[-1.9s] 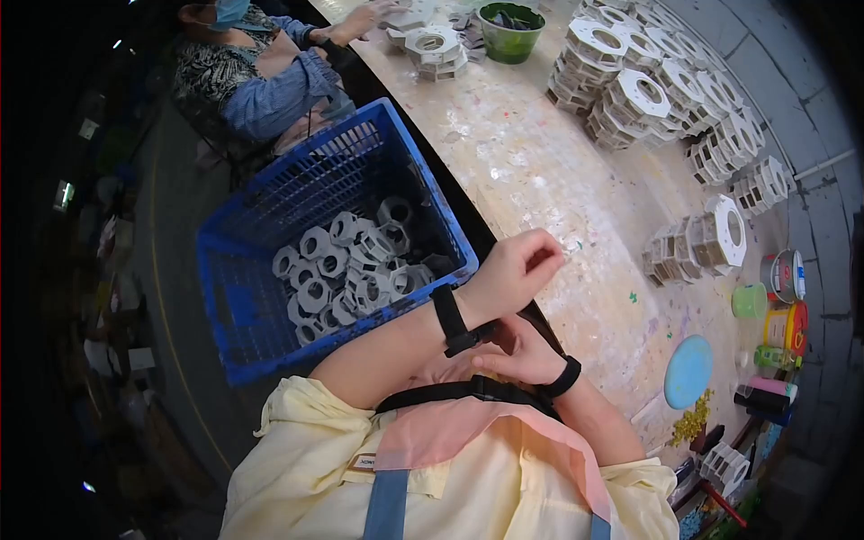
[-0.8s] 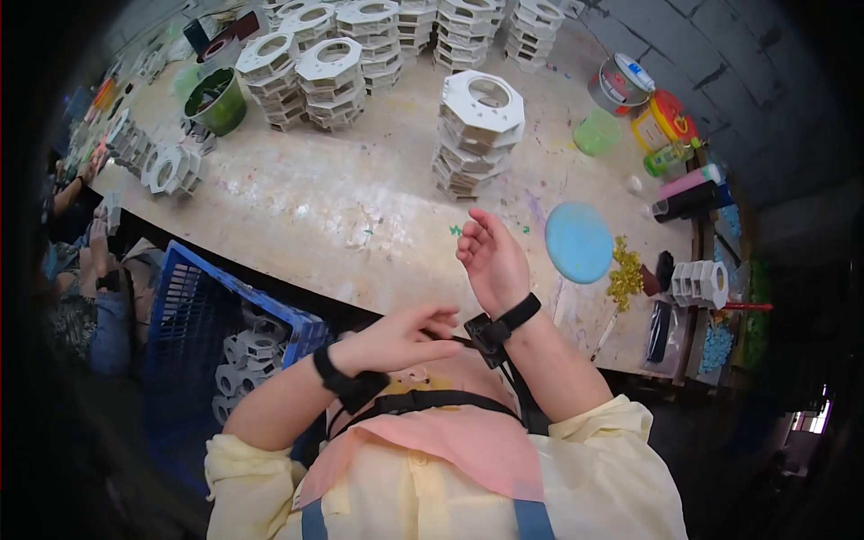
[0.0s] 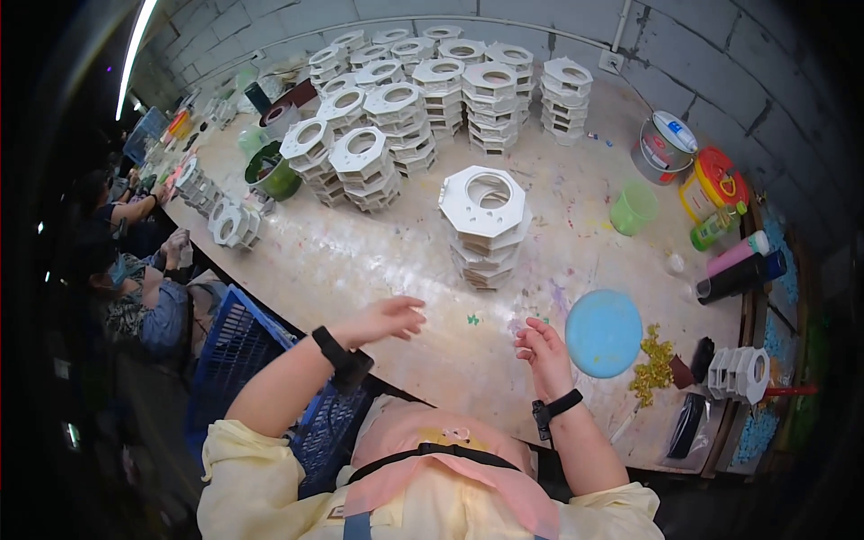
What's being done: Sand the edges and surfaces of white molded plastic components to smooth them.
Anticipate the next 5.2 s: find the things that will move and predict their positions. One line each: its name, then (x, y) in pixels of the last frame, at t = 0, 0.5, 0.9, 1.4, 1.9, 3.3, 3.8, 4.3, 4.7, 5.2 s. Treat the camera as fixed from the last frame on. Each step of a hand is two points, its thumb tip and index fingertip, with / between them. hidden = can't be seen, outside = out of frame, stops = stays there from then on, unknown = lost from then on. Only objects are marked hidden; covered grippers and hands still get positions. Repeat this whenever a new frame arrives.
stack of white octagonal plastic frames: (486, 243) (485, 245) (486, 256) (487, 282) stops
white octagonal plastic frame: (483, 204) (482, 205) (486, 216) (492, 247) stops
left hand: (418, 318)/(424, 306) (439, 206)/(458, 221) (456, 227)/(474, 241) (458, 254)/(478, 262) (450, 247)/(466, 253) unknown
right hand: (530, 331)/(527, 320) (492, 296)/(518, 273) (488, 304)/(520, 281) (497, 322)/(528, 296) (512, 354)/(527, 333) (456, 539)/(471, 539) (495, 515)/(509, 507) (525, 459)/(530, 450) (496, 442)/(503, 436) (498, 438)/(505, 432)

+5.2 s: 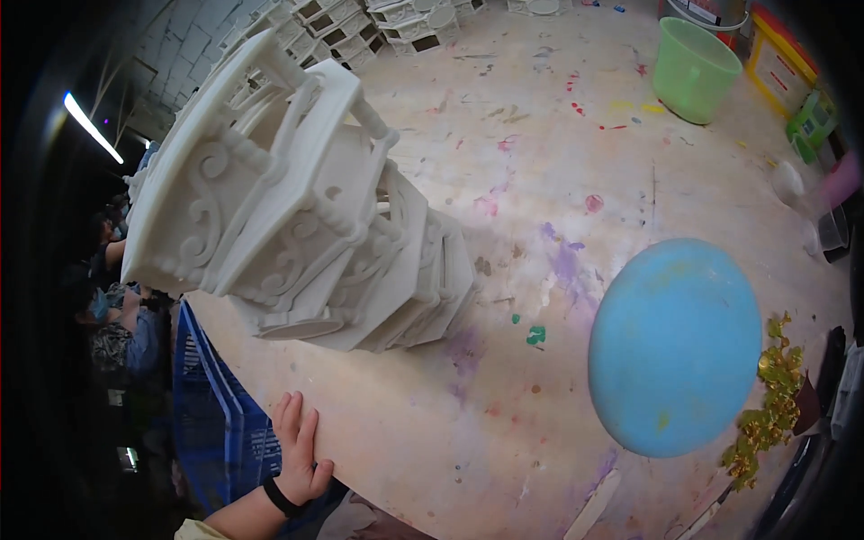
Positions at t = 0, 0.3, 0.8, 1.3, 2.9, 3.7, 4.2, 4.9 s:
left hand: (335, 460)/(315, 409) (331, 463)/(312, 411) (339, 463)/(320, 413) (348, 452)/(328, 405) outside outside (187, 479)/(198, 439) (230, 494)/(249, 466)
right hand: (515, 477)/(528, 466) (519, 474)/(533, 463) (529, 468)/(543, 455) (534, 451)/(549, 434) outside outside unknown

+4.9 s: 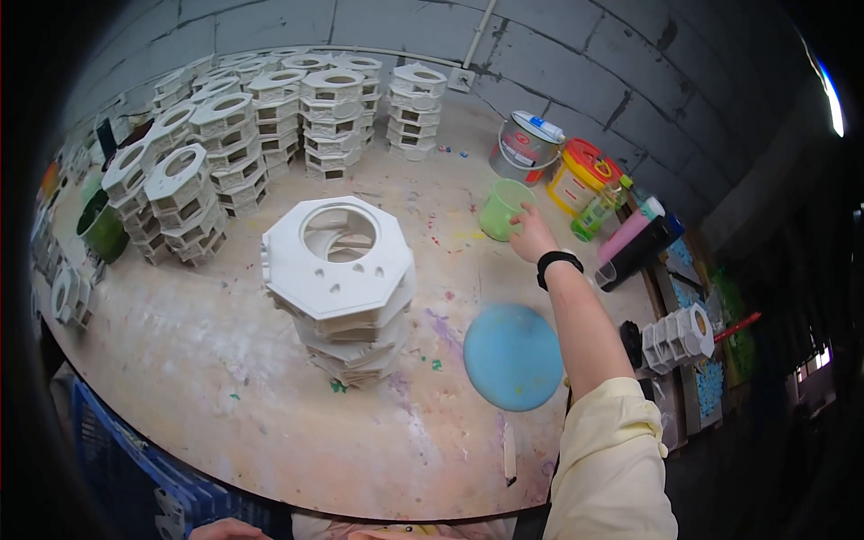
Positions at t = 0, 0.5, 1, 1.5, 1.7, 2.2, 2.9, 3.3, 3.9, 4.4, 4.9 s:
translucent light green cup: (505, 211) (518, 261) stops
reddish-brown sandpaper with grey backing: (616, 367) (616, 367) (616, 367) (615, 356) (618, 355) (609, 399) outside outside outside outside outside
left hand: outside/(260, 531) outside/(271, 521) outside outside outside outside (415, 533)/(414, 528) outside/(439, 538) outside/(443, 537) outside (368, 527)/(366, 520)
right hand: (515, 233)/(515, 221) (536, 287)/(536, 273) (602, 340)/(604, 331) (618, 370)/(623, 346) (623, 364)/(628, 343) (619, 410)/(604, 404) outside/(456, 526) (445, 536)/(454, 533) (462, 519)/(467, 533) (502, 500)/(506, 519) (571, 509)/(579, 517)

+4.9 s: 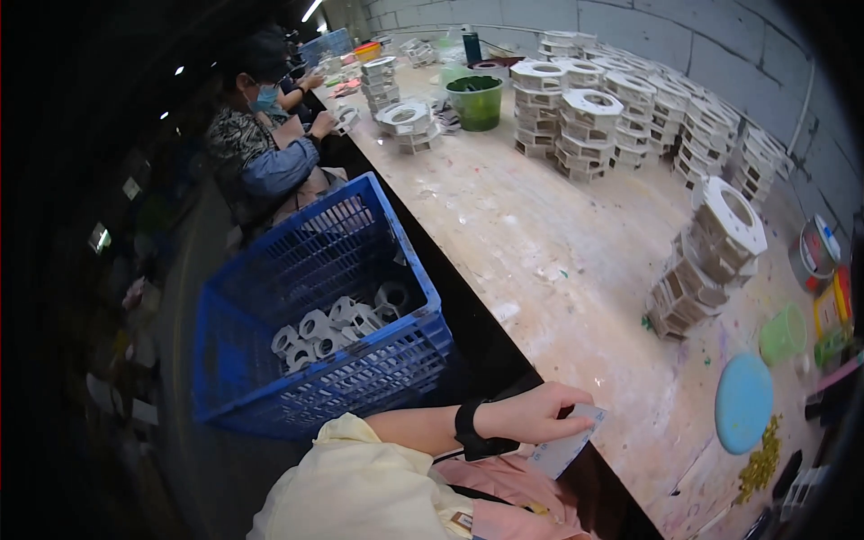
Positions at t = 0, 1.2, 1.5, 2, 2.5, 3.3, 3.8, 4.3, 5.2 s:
reddish-brown sandpaper with grey backing: (568, 439) (560, 426) (588, 439) (613, 445) (619, 448) (612, 463) (625, 470) (645, 509) (659, 510)
left hand: (590, 425)/(587, 423) (555, 415)/(556, 401) (578, 415)/(594, 420) (608, 441)/(612, 431) (609, 443)/(616, 440) (601, 452)/(609, 456) (611, 460)/(609, 466) (644, 197)/(638, 183) (704, 170)/(694, 194)
right hand: outside (580, 450)/(599, 436) (609, 446)/(618, 443) (624, 447)/(622, 439) (624, 449)/(629, 441) (614, 461)/(622, 456) (632, 460)/(640, 446) (642, 499)/(643, 490) (655, 508)/(657, 497)

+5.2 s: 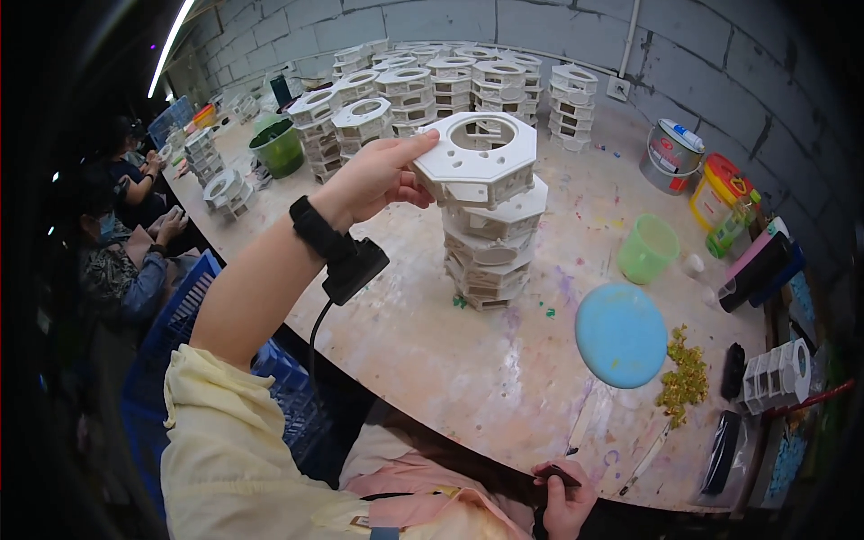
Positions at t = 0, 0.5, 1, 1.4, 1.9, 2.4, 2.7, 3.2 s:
white octagonal plastic frame: (475, 155) (457, 402) (452, 393) (448, 396) (445, 403) (448, 408) (451, 409) (456, 411)
reddish-brown sandpaper with grey backing: (558, 477) (540, 466) (523, 448) (515, 447) (511, 453) (505, 449) (510, 447) (520, 443)
left hand: (433, 136)/(444, 162) (440, 415)/(446, 361) (465, 446)/(455, 395) (474, 451)/(477, 402) (470, 456)/(484, 417) (468, 457)/(487, 415) (469, 458)/(489, 414) (471, 455)/(494, 412)
right hand: (552, 476)/(551, 464) (533, 471)/(537, 452) (518, 450)/(518, 431) (512, 448)/(513, 431) (506, 447)/(514, 431) (499, 444)/(510, 427) (503, 440)/(513, 425) (509, 440)/(516, 426)

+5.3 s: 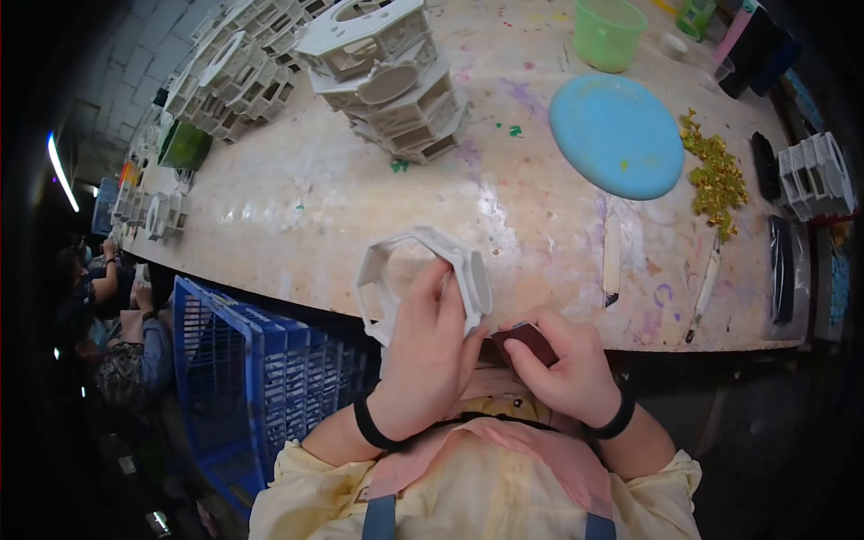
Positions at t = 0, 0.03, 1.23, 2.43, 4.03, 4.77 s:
white octagonal plastic frame: (424, 285) (418, 283) (438, 299) (433, 293) (440, 302) (428, 255)
reddish-brown sandpaper with grey backing: (525, 344) (527, 341) (540, 324) (572, 324) (581, 318) (461, 306)
left hand: (474, 335)/(476, 274) (474, 336)/(474, 274) (478, 348)/(487, 288) (470, 355)/(454, 278) (453, 360)/(433, 274) (379, 237)/(412, 221)
right hand: (513, 342)/(512, 327) (517, 339)/(516, 324) (529, 319)/(527, 300) (559, 317)/(557, 299) (550, 301)/(556, 278) (454, 305)/(451, 290)

